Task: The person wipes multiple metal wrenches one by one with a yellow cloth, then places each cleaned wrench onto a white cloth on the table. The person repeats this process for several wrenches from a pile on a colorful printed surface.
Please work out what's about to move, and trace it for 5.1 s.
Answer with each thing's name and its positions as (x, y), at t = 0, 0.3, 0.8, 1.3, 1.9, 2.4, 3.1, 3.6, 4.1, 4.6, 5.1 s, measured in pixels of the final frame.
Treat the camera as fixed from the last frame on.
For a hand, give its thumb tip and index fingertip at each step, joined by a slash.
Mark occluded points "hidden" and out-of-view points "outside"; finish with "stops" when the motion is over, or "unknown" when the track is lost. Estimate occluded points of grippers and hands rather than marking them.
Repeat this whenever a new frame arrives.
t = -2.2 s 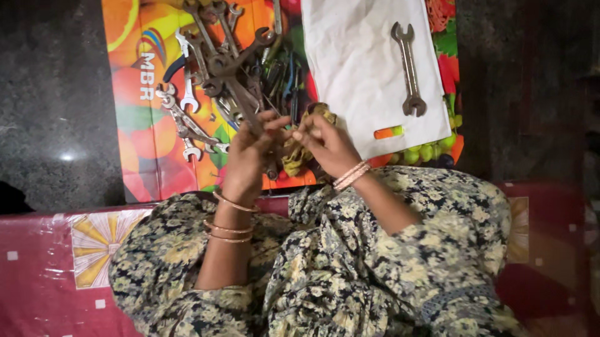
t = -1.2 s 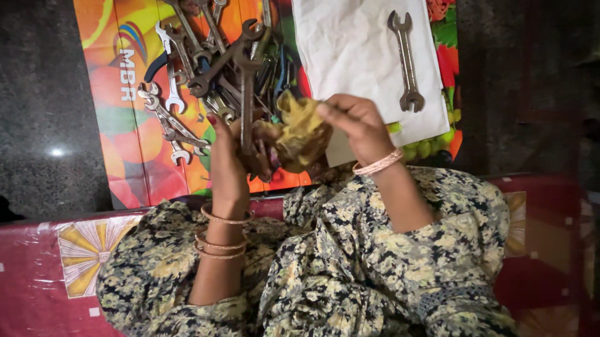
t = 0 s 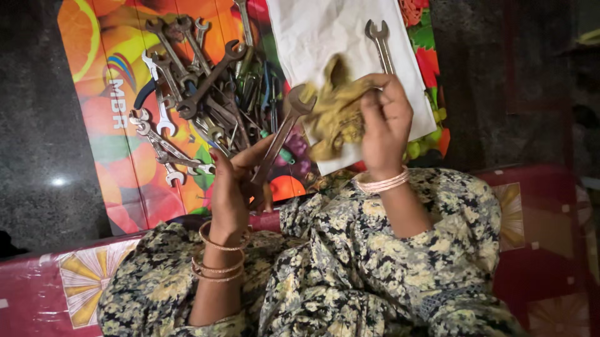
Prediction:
yellow cloth: (336, 110) (310, 101) (305, 128) (303, 114) (268, 132) (272, 170) (303, 152) (290, 153) (303, 139) (313, 130) (312, 140)
brown open-ended wrench: (277, 145) (284, 150) (290, 158) (287, 153) (292, 145) (270, 156) (227, 139) (242, 138) (267, 126) (276, 137) (264, 141)
left hand: (212, 152)/(275, 140) (218, 152)/(281, 147) (247, 159)/(285, 156) (238, 149)/(284, 149) (270, 150)/(288, 140) (264, 145)/(270, 140) (164, 145)/(173, 131) (185, 146)/(196, 137) (203, 140)/(221, 136) (239, 142)/(261, 143) (221, 138)/(249, 145)
right hand: (361, 89)/(359, 79) (349, 102)/(338, 95) (327, 133)/(341, 99) (322, 114)/(351, 94) (310, 129)/(303, 112) (275, 164)/(268, 163) (303, 140)/(292, 138) (297, 138)/(292, 133) (325, 119)/(321, 113) (316, 112)/(316, 112) (314, 134)/(315, 132)

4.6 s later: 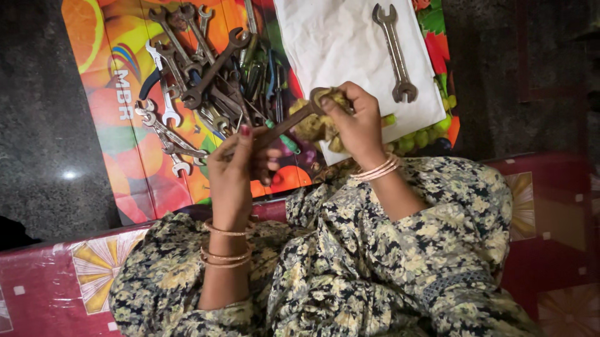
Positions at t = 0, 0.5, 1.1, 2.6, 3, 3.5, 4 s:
yellow cloth: (319, 120) (318, 130) (304, 125) (287, 152) (344, 111) (337, 105) (340, 92)
brown open-ended wrench: (281, 127) (269, 131) (275, 131) (291, 116) (300, 129) (310, 139) (303, 136)
left hand: (244, 132)/(266, 134) (226, 129)/(254, 136) (223, 129)/(258, 135) (239, 140)/(274, 143) (255, 141)/(282, 150) (255, 143)/(280, 158) (244, 140)/(271, 154)
right hand: (322, 101)/(323, 101) (320, 124)/(322, 122) (328, 97)/(314, 98) (311, 138)/(286, 129) (360, 87)/(357, 69) (370, 91)/(362, 83) (365, 89)/(374, 43)

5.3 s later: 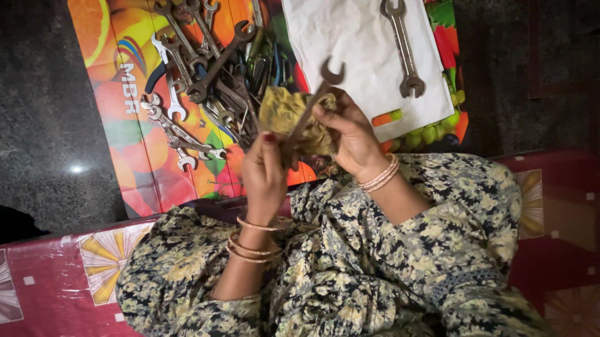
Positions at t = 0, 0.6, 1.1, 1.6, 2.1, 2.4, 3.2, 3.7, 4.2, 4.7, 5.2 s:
yellow cloth: (295, 120) (288, 156) (307, 146) (313, 112) (320, 129) stops
brown open-ended wrench: (306, 114) (272, 142) (236, 135) (257, 132) (417, 30) (410, 48) (410, 41) stops
large dark open-ended wrench: (221, 61) (221, 61) (221, 61) (221, 61) (221, 61) (221, 61) (221, 61) (221, 61) (221, 61) (222, 54) (278, 105)
left hand: (269, 136)/(293, 148) (275, 127)/(274, 124) (186, 120)/(198, 115) (227, 119)/(226, 109) (259, 123)/(259, 110) (262, 121)/(264, 111) (272, 120)/(274, 111) (273, 124)/(276, 114) (204, 126)/(190, 113) (212, 125)/(196, 113) (186, 121)/(211, 105)
right hand: (319, 107)/(315, 91) (285, 160)/(285, 134) (296, 135)/(304, 113) (281, 154)/(283, 135) (420, 49)/(421, 41) (412, 60)/(414, 53) (409, 49)/(416, 42) (409, 45)/(415, 39) (290, 70)/(287, 59) (202, 93)/(198, 88) (293, 85)/(293, 72)

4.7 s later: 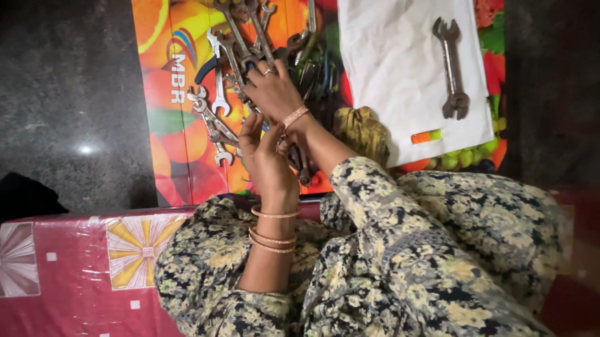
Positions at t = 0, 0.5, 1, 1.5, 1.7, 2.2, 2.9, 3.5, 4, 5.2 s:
yellow cloth: (362, 134) (362, 134) (362, 148) (357, 116) (386, 109) (361, 123) (389, 103) (400, 102) (409, 108) (358, 122)
large dark open-ended wrench: (277, 60) (343, 117) (322, 111) (320, 105) (325, 104) (345, 119) (352, 119) (363, 131) (372, 134) (367, 130)
left hand: (274, 127)/(256, 114) (249, 120)/(271, 108) (321, 130)/(340, 136) (293, 120)/(331, 129) (294, 121)/(338, 125) (306, 127)/(348, 141) (311, 127)/(353, 134) (337, 132)/(355, 144) (344, 136)/(364, 156) (353, 136)/(363, 160)
right hand: (256, 95)/(251, 89) (377, 101)/(379, 88) (376, 133)/(396, 138) (379, 111)/(379, 107) (396, 122)/(401, 98) (369, 148)/(377, 118) (402, 105)/(410, 84) (411, 118)/(412, 89) (436, 110)/(435, 99) (397, 108)/(387, 91)

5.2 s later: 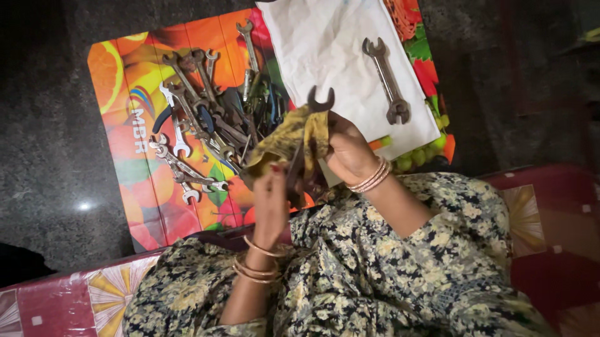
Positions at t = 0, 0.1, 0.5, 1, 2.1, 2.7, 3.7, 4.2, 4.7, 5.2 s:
yellow cloth: (289, 145) (278, 148) (288, 176) (326, 153) (328, 167) (347, 163) (332, 129) (340, 131) (318, 141) (303, 155)
large dark open-ended wrench: (303, 150) (312, 146) (279, 164) (270, 152) (310, 167) (315, 167) (293, 141) (296, 146) (286, 153) (272, 135)
left hand: (277, 162)/(298, 180) (300, 168)/(305, 175) (270, 158)/(278, 157) (221, 152)/(231, 147) (275, 174)/(281, 183) (273, 170)/(277, 185) (260, 157)/(271, 169) (265, 159)/(273, 169) (265, 158)/(273, 168) (244, 160)/(260, 156)
right hand: (318, 127)/(307, 113) (325, 122)/(314, 114) (282, 173)/(279, 177) (315, 136)/(307, 128) (353, 153)/(345, 128) (358, 126)/(347, 115) (341, 121)/(330, 103) (342, 107)/(331, 111) (328, 120)/(316, 116) (298, 141)/(293, 139)

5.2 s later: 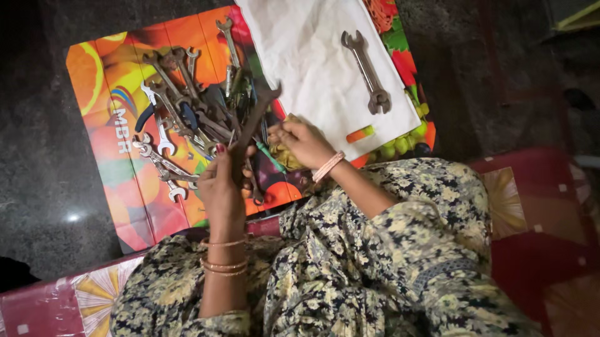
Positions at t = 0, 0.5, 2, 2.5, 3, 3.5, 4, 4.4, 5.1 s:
yellow cloth: (286, 150) (297, 141) stops
brown open-ended wrench: (367, 72) (367, 72) (331, 84) (330, 88) (330, 88) (330, 88) (330, 84) (372, 62) (363, 65)
large dark open-ended wrench: (249, 128) (349, 46) (345, 87) (348, 89) (374, 67) stops
left hand: (223, 155)/(239, 150) (273, 155)/(282, 150) (288, 154)/(296, 151) (289, 158)/(296, 152) (229, 143)/(239, 132) (232, 143)/(242, 133) (236, 145)/(245, 134) (239, 145)/(249, 132) (180, 148)/(176, 137)
right hand: (278, 136)/(273, 134) (347, 66)/(341, 63) (332, 93)/(337, 88) (342, 96)/(350, 89) (370, 68)/(382, 64) (355, 64)/(368, 54) (325, 93)/(334, 87) (376, 63)/(388, 59) (271, 114)/(270, 101)

